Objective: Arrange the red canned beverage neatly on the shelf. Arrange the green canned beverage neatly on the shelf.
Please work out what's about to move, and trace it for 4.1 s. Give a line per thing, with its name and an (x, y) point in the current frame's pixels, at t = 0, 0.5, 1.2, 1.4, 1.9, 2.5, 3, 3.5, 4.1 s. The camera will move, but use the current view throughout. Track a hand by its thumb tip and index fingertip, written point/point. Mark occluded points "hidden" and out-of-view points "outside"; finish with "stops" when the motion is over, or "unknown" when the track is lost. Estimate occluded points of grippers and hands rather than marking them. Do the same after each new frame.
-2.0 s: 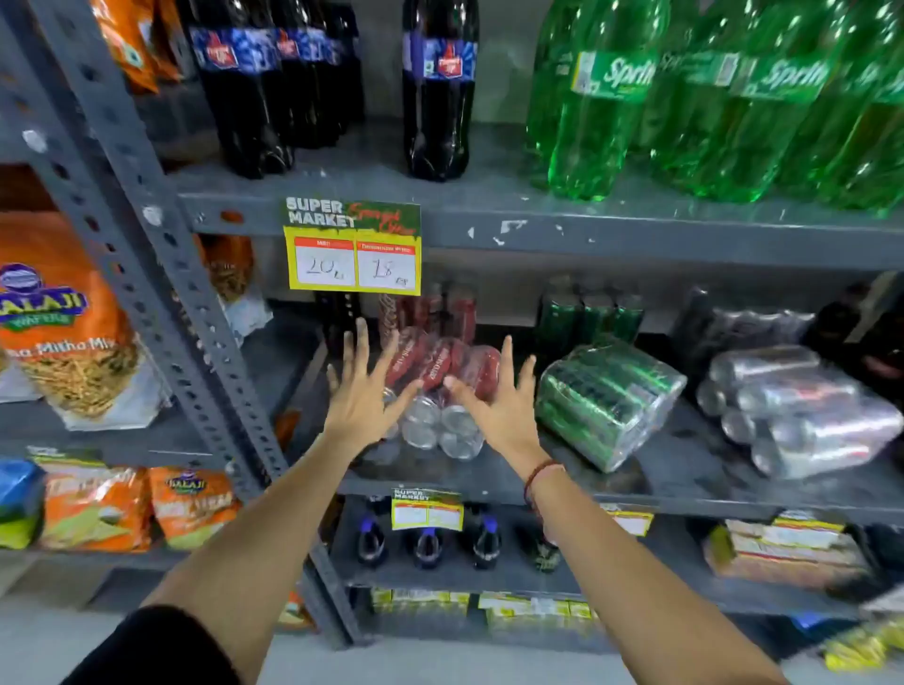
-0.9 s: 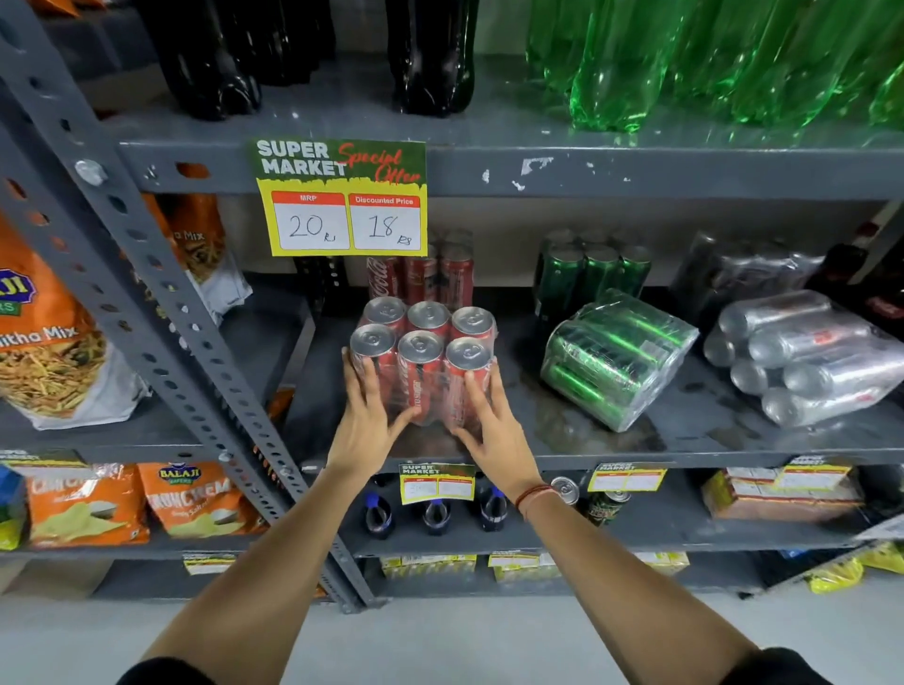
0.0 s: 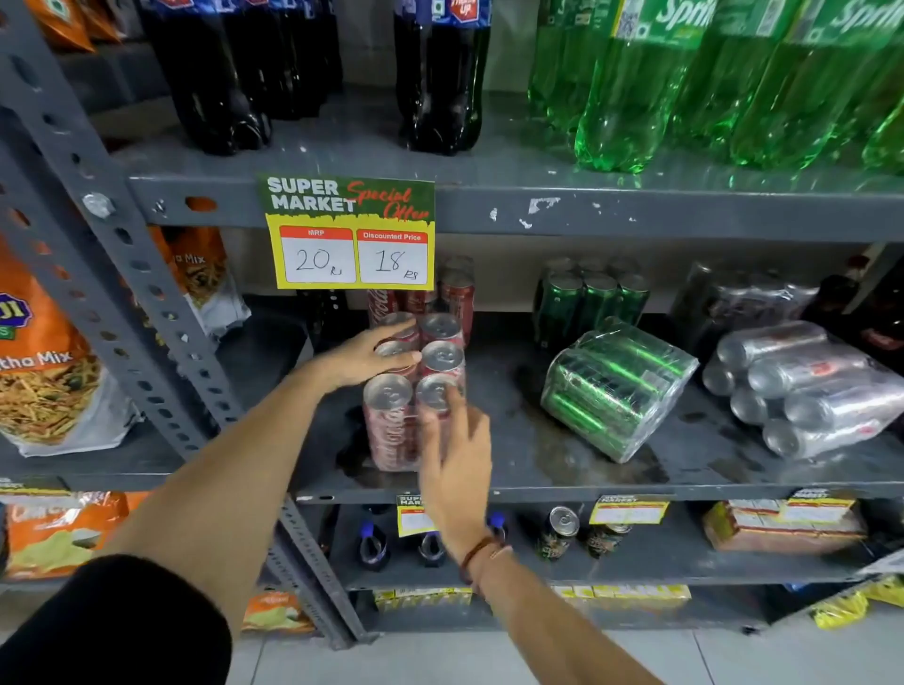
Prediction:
green can six-pack: (619, 388) (619, 388) (619, 388) (619, 388) (623, 387) (636, 384) (640, 381) (640, 381) (633, 384)
left hand: (424, 355)/(418, 322) (468, 402)/(370, 380) (383, 417)/(384, 333) (380, 417)/(379, 333) (634, 388)/(541, 343) (664, 394)/(568, 333) (617, 442)/(603, 357) (672, 380)/(593, 355) (596, 336)/(583, 327)
right hand: (425, 417)/(444, 385) (414, 332)/(424, 303) (420, 376)/(460, 343) (423, 380)/(461, 343) (631, 338)/(662, 309) (656, 363)/(656, 331) (656, 422)/(718, 362) (668, 337)/(651, 320) (670, 402)/(664, 376)

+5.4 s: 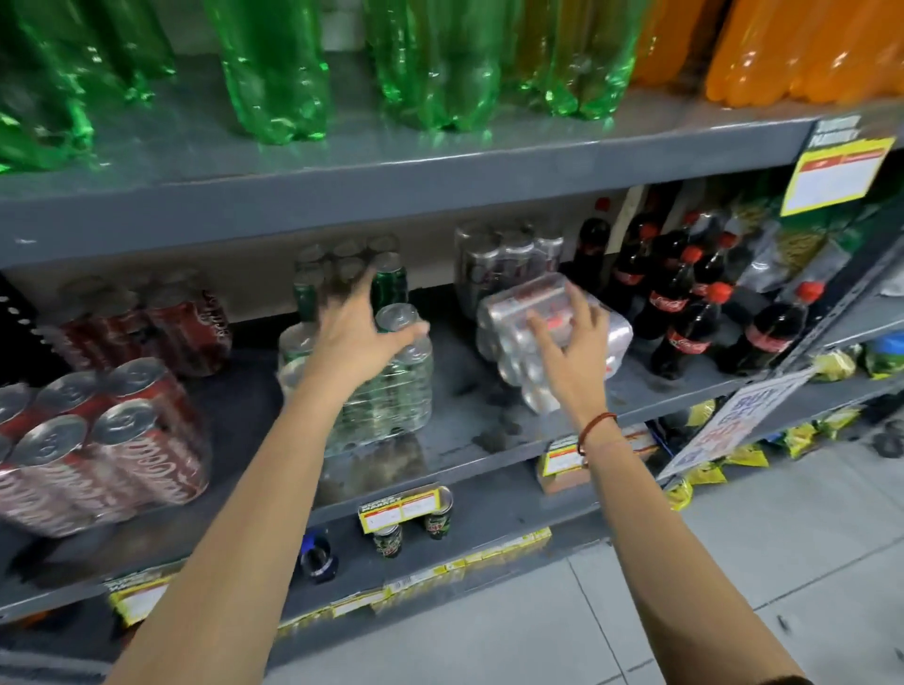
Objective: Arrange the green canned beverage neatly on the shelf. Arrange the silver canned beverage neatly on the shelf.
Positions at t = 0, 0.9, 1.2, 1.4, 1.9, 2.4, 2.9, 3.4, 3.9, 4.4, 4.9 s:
silver can six-pack: (551, 340) (553, 353) (540, 353) (534, 349) (536, 348) (552, 339) (543, 338) (542, 327) (543, 334) (567, 357) (569, 361)
left hand: (427, 321)/(365, 265) (552, 316)/(513, 282) (541, 357)/(486, 319) (538, 380)/(472, 341) (576, 324)/(495, 305) (573, 310)/(553, 276) (624, 360)/(526, 311) (539, 357)/(519, 284) (543, 367)/(524, 287) (562, 392)/(543, 309) (568, 397)/(549, 313)
right hand: (530, 315)/(563, 286) (571, 332)/(606, 313) (564, 363)/(603, 302) (557, 380)/(587, 327) (577, 299)/(574, 282) (580, 336)/(600, 322) (562, 291)/(574, 258) (573, 331)/(582, 281) (580, 354)/(578, 280) (606, 378)/(602, 299) (610, 385)/(605, 305)

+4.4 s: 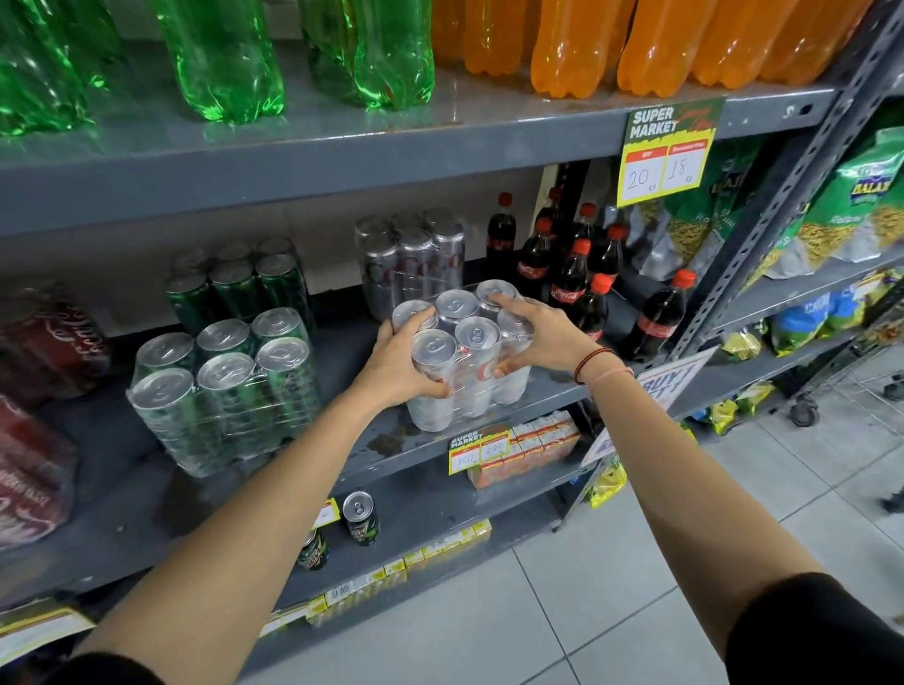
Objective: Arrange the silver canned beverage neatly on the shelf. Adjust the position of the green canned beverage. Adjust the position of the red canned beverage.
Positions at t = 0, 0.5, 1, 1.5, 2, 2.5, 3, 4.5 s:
red Coca-Cola can six-pack: (31, 475) (31, 475) (31, 475) (31, 475) (31, 475) (31, 475) (31, 475) outside
green can six-pack: (226, 390) (226, 390) (226, 390) (239, 389) (250, 402) (255, 423) (255, 427) (193, 448)
silver can six-pack: (463, 354) (465, 358) (472, 358) (491, 350) stops
left hand: (449, 390)/(430, 307) (453, 396)/(434, 311) (452, 396)/(414, 306) (216, 409)/(139, 331) (237, 444)/(172, 358) (239, 469)/(171, 377) (238, 471)/(170, 378) outside
right hand: (492, 374)/(489, 294) (495, 381)/(491, 300) (487, 375)/(501, 285) (260, 417)/(274, 314) (268, 431)/(277, 339) (276, 457)/(279, 357) (278, 458)/(283, 359) outside

